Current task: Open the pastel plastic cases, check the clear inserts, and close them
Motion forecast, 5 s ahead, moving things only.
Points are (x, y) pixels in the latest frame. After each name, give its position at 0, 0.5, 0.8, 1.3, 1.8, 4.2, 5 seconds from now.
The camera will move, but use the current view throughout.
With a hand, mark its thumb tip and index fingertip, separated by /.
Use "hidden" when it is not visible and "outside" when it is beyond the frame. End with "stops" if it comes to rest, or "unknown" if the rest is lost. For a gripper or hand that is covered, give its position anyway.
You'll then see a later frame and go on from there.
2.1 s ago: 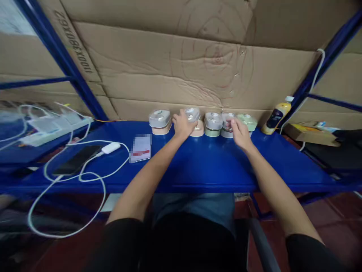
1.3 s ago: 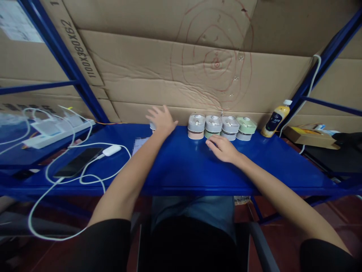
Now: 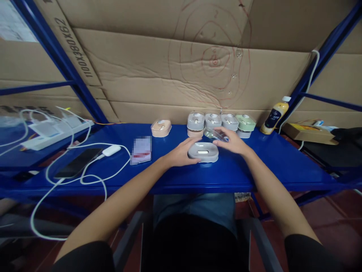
grey plastic case: (203, 152) (193, 138) (185, 140) (205, 152) (204, 151) (179, 128) (179, 128)
peach plastic case: (161, 128) (161, 128) (161, 128) (161, 128) (161, 128) (164, 128) (178, 112)
left hand: (201, 162)/(203, 140) (190, 142)/(191, 142) (182, 144)/(179, 145) (201, 161)/(201, 154) (203, 166)/(198, 134) (173, 129)/(156, 120) (178, 125)/(163, 105)
right hand: (212, 143)/(211, 130) (217, 137)/(220, 130) (218, 147)/(219, 138) (218, 137)/(221, 127) (205, 157)/(202, 138) unknown

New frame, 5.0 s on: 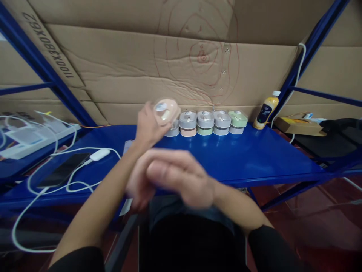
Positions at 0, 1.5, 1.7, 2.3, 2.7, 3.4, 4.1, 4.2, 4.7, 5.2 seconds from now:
peach plastic case: (166, 112) (188, 139) (184, 141) (199, 153) (200, 153) (198, 151) (197, 151) (195, 149) (162, 110) (171, 119)
left hand: (169, 125)/(152, 105) (186, 146)/(185, 143) (181, 147)/(178, 146) (197, 162)/(198, 148) (197, 167)/(195, 136) (197, 166)/(194, 137) (194, 162)/(194, 139) (192, 160)/(192, 137) (169, 118)/(150, 110) (178, 121)/(162, 118)

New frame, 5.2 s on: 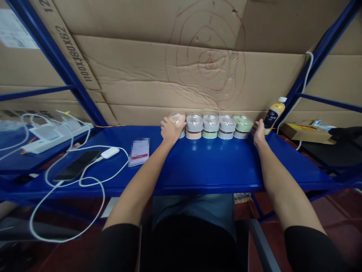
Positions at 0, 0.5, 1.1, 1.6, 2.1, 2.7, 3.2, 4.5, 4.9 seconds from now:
grey plastic case: (180, 134) (173, 135) (160, 134) stops
peach plastic case: (178, 121) (173, 123) (162, 122) (159, 122) stops
grey plastic case: (194, 122) (189, 122) (176, 122) stops
peach plastic case: (194, 135) (189, 135) (173, 135) stops
grey plastic case: (211, 122) (206, 123) (193, 122) stops
green plastic case: (210, 134) (205, 135) (192, 135) stops
grey plastic case: (227, 123) (222, 123) (211, 123) stops
grey plastic case: (226, 135) (221, 135) (209, 135) stops
green plastic case: (243, 123) (239, 123) (227, 122) (228, 122) (214, 125) (202, 149) (206, 152) (189, 142) (198, 147)
grey plastic case: (241, 134) (235, 135) (220, 132) stops
left hand: (185, 124)/(169, 120) (168, 117)/(164, 122) (160, 117)/(151, 120) (197, 134)/(197, 129) (193, 131)/(191, 124) (202, 156)/(201, 139) (203, 165)/(203, 134) (187, 150)/(181, 147) (195, 154)/(192, 147)
right hand: (261, 117)/(251, 121) (252, 118)/(243, 123) (225, 129)/(238, 116) (224, 127)/(233, 117) (221, 131)/(220, 116) (213, 161)/(202, 142) (207, 159)/(201, 138) (225, 156)/(220, 140) (225, 154)/(220, 140)

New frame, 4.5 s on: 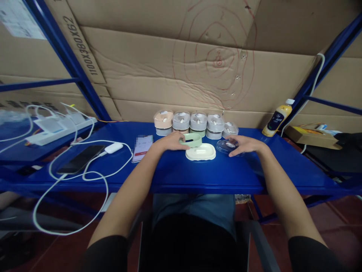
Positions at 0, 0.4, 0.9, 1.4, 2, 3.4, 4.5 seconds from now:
green plastic case: (192, 141) (201, 146) (211, 151) (213, 151) (212, 150) (244, 131) (245, 131)
grey plastic case: (230, 130) (230, 130) (230, 130) (230, 130) (230, 130) (230, 130) (222, 149)
left hand: (190, 149)/(185, 145) (199, 153)/(196, 145) (206, 162)/(210, 142) (209, 163)/(205, 131) (210, 162)/(205, 130) (209, 158)/(207, 138) (210, 164)/(208, 136)
right hand: (229, 156)/(223, 140) (228, 154)/(223, 140) (224, 151)/(220, 134) (217, 156)/(211, 136) (211, 158)/(205, 139) (246, 125)/(251, 124) (217, 153)/(221, 137)

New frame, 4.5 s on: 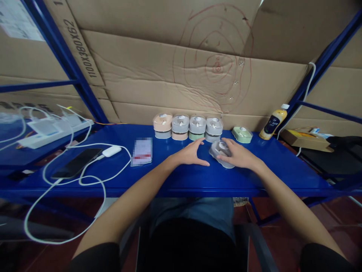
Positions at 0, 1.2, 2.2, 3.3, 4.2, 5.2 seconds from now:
grey plastic case: (222, 153) (202, 145) (215, 155) (222, 155) (233, 134) (233, 134)
left hand: (209, 167)/(207, 139) (197, 147)/(194, 148) (209, 166)/(209, 137) (209, 162)/(207, 141) (207, 156)/(207, 149) (207, 156)/(207, 150)
right hand: (216, 156)/(219, 140) (227, 146)/(229, 140) (221, 154)/(221, 139) (223, 171)/(217, 145) (232, 132)/(241, 127) (208, 135)/(213, 121)

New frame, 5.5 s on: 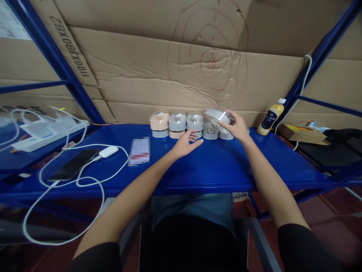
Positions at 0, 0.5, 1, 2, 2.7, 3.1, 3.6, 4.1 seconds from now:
grey plastic case: (218, 117) (206, 146) (205, 150) (196, 139) (210, 152) (208, 150) stops
left hand: (203, 141)/(199, 133) (202, 150)/(201, 136) (204, 160)/(204, 134) (192, 140)/(188, 144) (208, 165)/(204, 134) (207, 163)/(200, 131) (206, 161)/(204, 139) (205, 161)/(203, 140)
right hand: (217, 123)/(221, 111) (217, 154)/(203, 139) (213, 145)/(209, 133) (223, 137)/(223, 140) (215, 147)/(212, 132) (205, 158)/(200, 141) stops

